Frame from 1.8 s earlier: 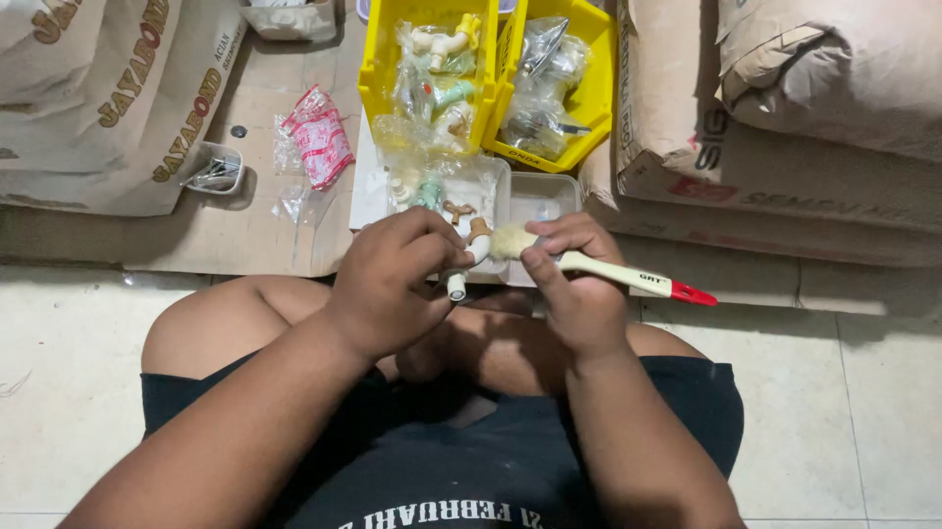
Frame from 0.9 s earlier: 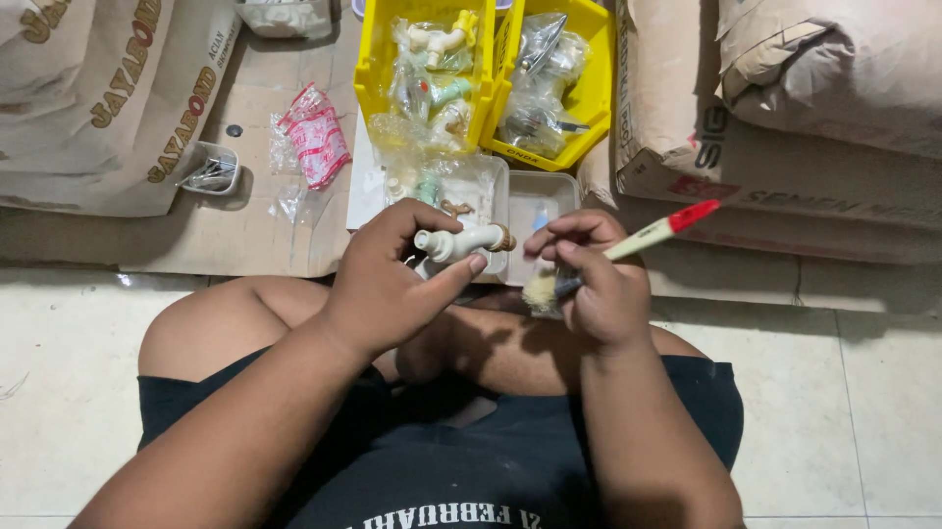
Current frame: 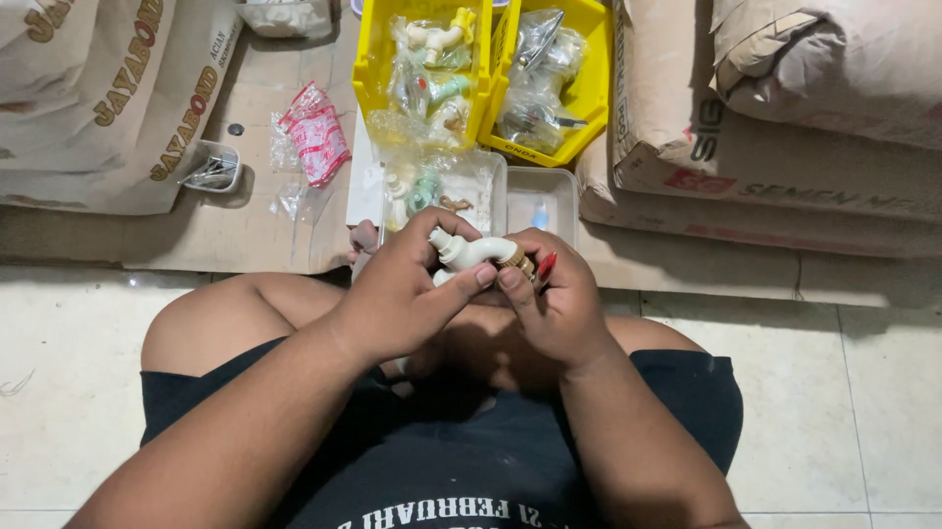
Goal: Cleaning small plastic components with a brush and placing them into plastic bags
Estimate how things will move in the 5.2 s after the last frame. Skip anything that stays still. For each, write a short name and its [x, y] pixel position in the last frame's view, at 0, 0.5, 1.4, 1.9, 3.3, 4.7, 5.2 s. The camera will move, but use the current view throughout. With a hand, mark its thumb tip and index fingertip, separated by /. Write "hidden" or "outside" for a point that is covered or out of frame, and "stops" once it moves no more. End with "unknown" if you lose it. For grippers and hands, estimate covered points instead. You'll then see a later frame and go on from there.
paintbrush with red-tipped cream handle: [543, 270] [554, 267] [570, 316] [560, 295] [520, 261] [529, 273] [540, 263]
white plastic faucet with brown nozzle: [474, 253] [479, 259] [462, 263] [463, 255] [429, 221] [426, 247] [435, 218]
left hand: [476, 267]/[469, 234] [485, 279]/[483, 243] [441, 227]/[463, 235] [452, 219]/[464, 228] [422, 209]/[443, 179] [422, 206]/[455, 198] [446, 229]/[457, 200]
right hand: [504, 264]/[496, 253] [516, 256]/[505, 270] [518, 271]/[527, 297] [502, 259]/[516, 282] [458, 239]/[483, 237] [467, 244]/[482, 239] [472, 244]/[481, 217]

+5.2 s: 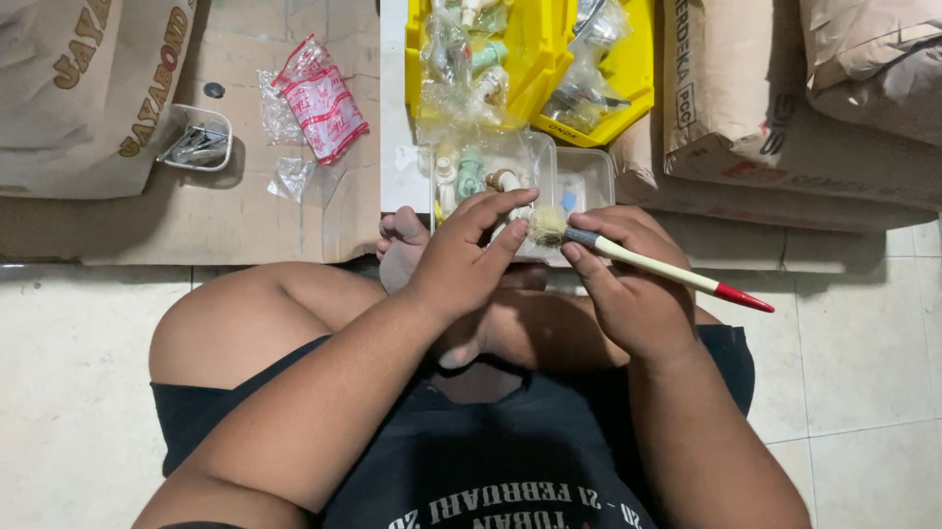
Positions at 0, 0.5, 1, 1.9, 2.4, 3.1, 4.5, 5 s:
paintbrush with red-tipped cream handle: [648, 263] [657, 258] [657, 264] [670, 269] [623, 290] [664, 262] [606, 288] [612, 296]
white plastic faucet with brown nozzle: [511, 210] [514, 203] [518, 234] [531, 249] [523, 240] [534, 232] [508, 202] [514, 218]
left hand: [525, 222]/[534, 191] [525, 235]/[542, 204] [529, 262]/[510, 167] [539, 277]/[533, 204] [532, 261]/[529, 201] [525, 240]/[533, 216] [513, 206]/[534, 207] [477, 214]/[512, 237]
right hand: [566, 242]/[576, 213] [575, 243]/[578, 217] [574, 249]/[579, 223] [600, 231]/[613, 210] [569, 257]/[576, 235] [593, 233]/[607, 214] [538, 261]/[560, 231] [534, 284]/[557, 244]

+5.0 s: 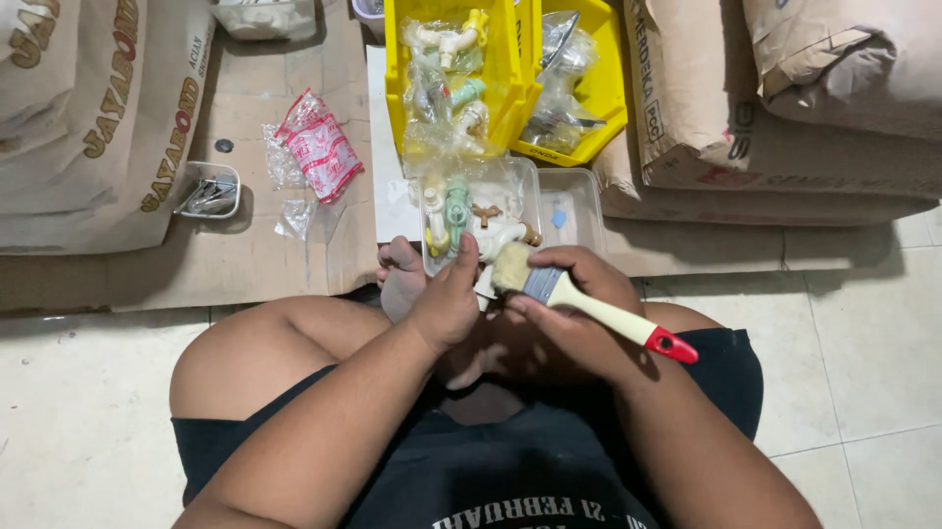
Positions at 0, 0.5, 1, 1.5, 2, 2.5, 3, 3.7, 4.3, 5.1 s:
paintbrush with red-tipped cream handle: [592, 306] [570, 284] [531, 250] [503, 211] [495, 219] [496, 228] [493, 233] [488, 218] [498, 217] [490, 206]
white plastic faucet with brown nozzle: [499, 240] [465, 232] [422, 224] [394, 191] [380, 205] [391, 217] [402, 209] [394, 203] [404, 202] [396, 190]
large clear plastic tub: [481, 213] [481, 213] [474, 213] [474, 211] [464, 200] [469, 215] stops
left hand: [462, 238]/[501, 257] [494, 248]/[501, 257] [466, 226]/[447, 235] [428, 187]/[413, 186] [415, 197]/[391, 169] [422, 201]/[413, 220] [434, 212]/[419, 227] [425, 202]/[414, 221] [435, 205]/[422, 219] [427, 191]/[413, 213]
right hand: [516, 300]/[535, 261] [510, 317]/[539, 251] [464, 297]/[480, 277] [488, 281]/[484, 262] [465, 279]/[467, 275] [467, 279]/[468, 275] [434, 336]/[449, 299] [470, 321]/[484, 310] [501, 271]/[524, 241] [515, 234]/[512, 226]

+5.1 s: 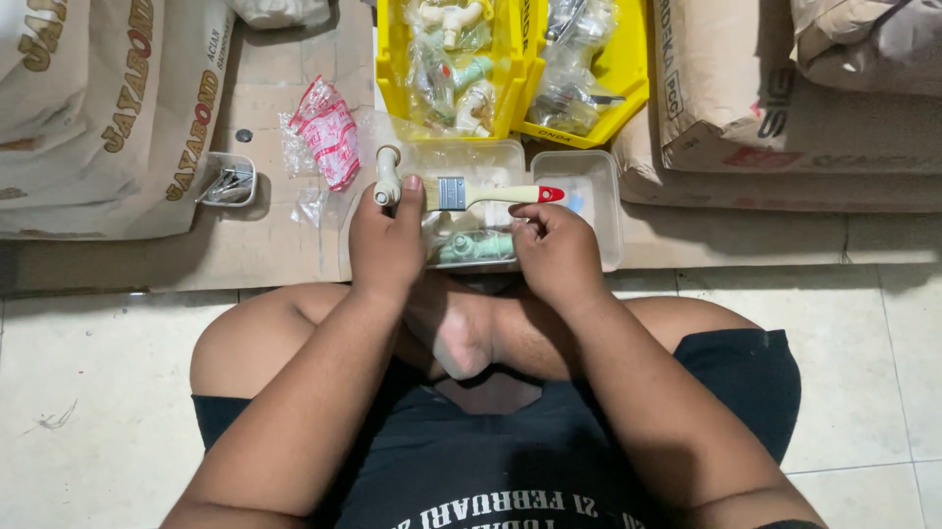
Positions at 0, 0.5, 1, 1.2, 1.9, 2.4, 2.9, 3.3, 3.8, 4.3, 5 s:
paintbrush with red-tipped cream handle: [484, 193] [483, 193] [481, 184] [475, 176] [480, 165] [464, 176] [573, 176] [593, 197] [562, 206] stops
white plastic faucet with brown nozzle: [387, 176] [385, 180] [381, 168] [374, 159] [386, 150] [360, 180] [415, 196] [487, 205] [541, 201] [549, 199] [507, 209]
cream plastic faucet with yellow handle: [456, 226] [456, 226] [456, 226] [456, 226] [456, 226] [456, 226] [456, 226] [456, 226] [456, 226] [456, 226] [423, 210]
clear plastic bag: [412, 135] [412, 135] [412, 135] [412, 135] [412, 135] [412, 135] [412, 135] [412, 135] [412, 135] [412, 135] [387, 111]
left hand: [417, 177]/[408, 200] [415, 182]/[404, 203] [410, 161]/[402, 191] [404, 157]/[397, 183] [417, 150]/[404, 169] [388, 165]/[383, 188] [442, 195]/[438, 202] [501, 219]/[477, 192] [545, 228]/[530, 195] [513, 219]/[508, 195] [413, 181]/[414, 158]
right hand: [518, 221]/[516, 212] [514, 229]/[518, 219] [506, 229]/[512, 201] [508, 222]/[511, 192] [511, 206]/[518, 181] [506, 213]/[519, 199] [612, 196]/[627, 175] [617, 215]/[628, 199] [543, 259]/[558, 192] [575, 223]/[575, 213] [428, 200]/[429, 156]

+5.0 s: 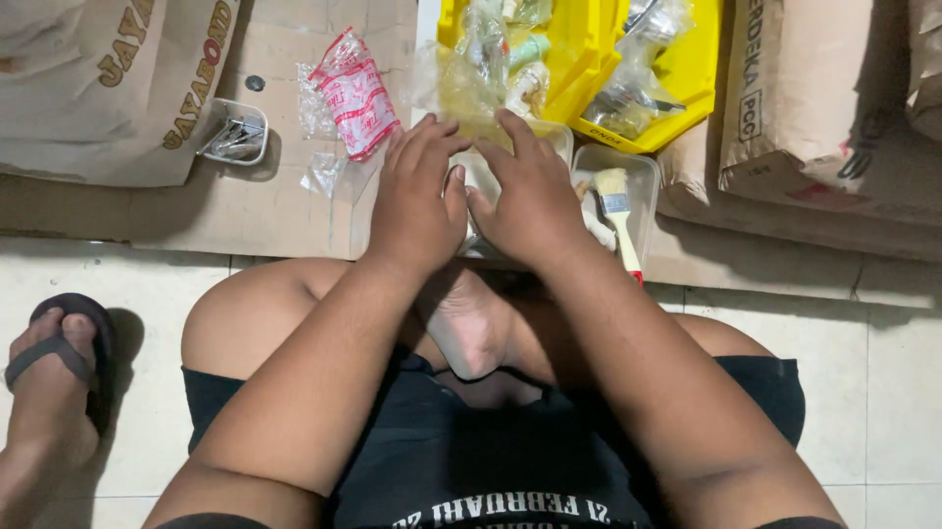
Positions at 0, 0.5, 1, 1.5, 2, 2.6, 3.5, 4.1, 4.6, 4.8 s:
mint green plastic faucet: [513, 241] [513, 241] [513, 241] [479, 237] [480, 235] [475, 175] stops
cream plastic faucet with yellow handle: [512, 227] [486, 208] [489, 196] [438, 157] [437, 156] [439, 157] [442, 155] [445, 160] [447, 167] [447, 167]
clear plastic bag: [471, 96] [600, 169] [595, 191] stops
left hand: [460, 169]/[466, 144] [504, 243]/[494, 195] [488, 209]/[474, 198] [462, 172]/[425, 166] [461, 161]/[430, 160] [447, 156]/[431, 154] [447, 165]/[436, 153] [442, 163]/[435, 153] [446, 151]/[433, 145] [476, 171]/[470, 159]
right hand: [470, 191]/[476, 142] [612, 218]/[615, 208] [517, 232]/[515, 198] [489, 258]/[491, 228] [486, 248]/[492, 222] [492, 209]/[470, 191] [472, 209]/[479, 162] [476, 195]/[479, 170] [531, 174]/[529, 147] [629, 173]/[632, 157]

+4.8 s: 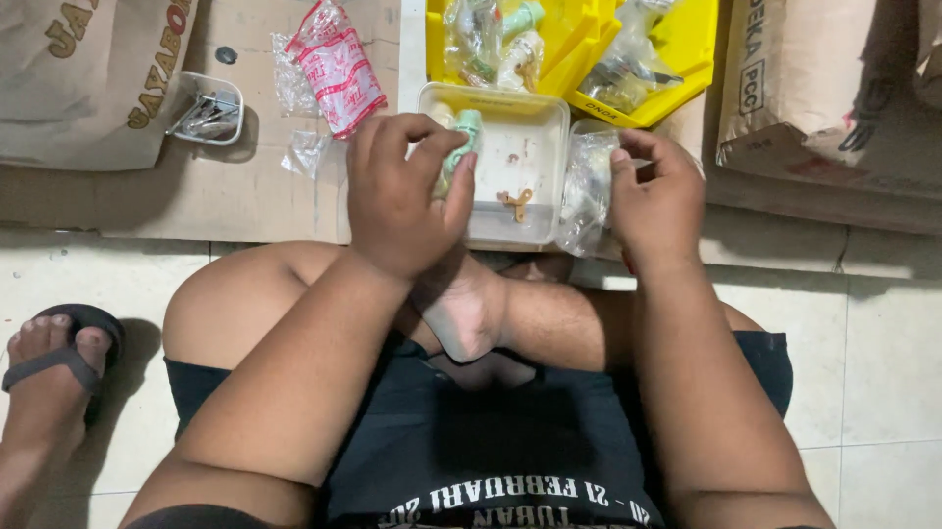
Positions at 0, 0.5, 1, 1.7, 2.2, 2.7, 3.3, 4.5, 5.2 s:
paintbrush with red-tipped cream handle: [619, 201] [619, 201] [619, 201] [619, 201] [619, 201] [619, 201] [619, 201] [642, 189] [596, 182]
white plastic faucet with brown nozzle: [583, 209] [583, 209] [583, 209] [583, 209] [597, 212] [646, 220] [687, 275] [556, 150] [532, 151]
clear plastic bag: [589, 188] [589, 188] [596, 163] [587, 164] [599, 145] [623, 146] [669, 205] stops
left hand: [468, 153]/[461, 139] [569, 291]/[567, 270] [584, 305]/[576, 297] [577, 308]/[573, 298] [637, 342]/[652, 320] [695, 387]/[705, 358] [638, 291]/[611, 215] [537, 163]/[520, 135] [504, 132]/[507, 102]
right hand: [623, 152]/[625, 135] [588, 206]/[592, 173] [581, 198]/[585, 186] [597, 203]/[603, 201] [589, 206]/[621, 191] [647, 183]/[675, 232] [648, 221]/[654, 247] [645, 228]/[655, 206] [609, 220]/[604, 193]

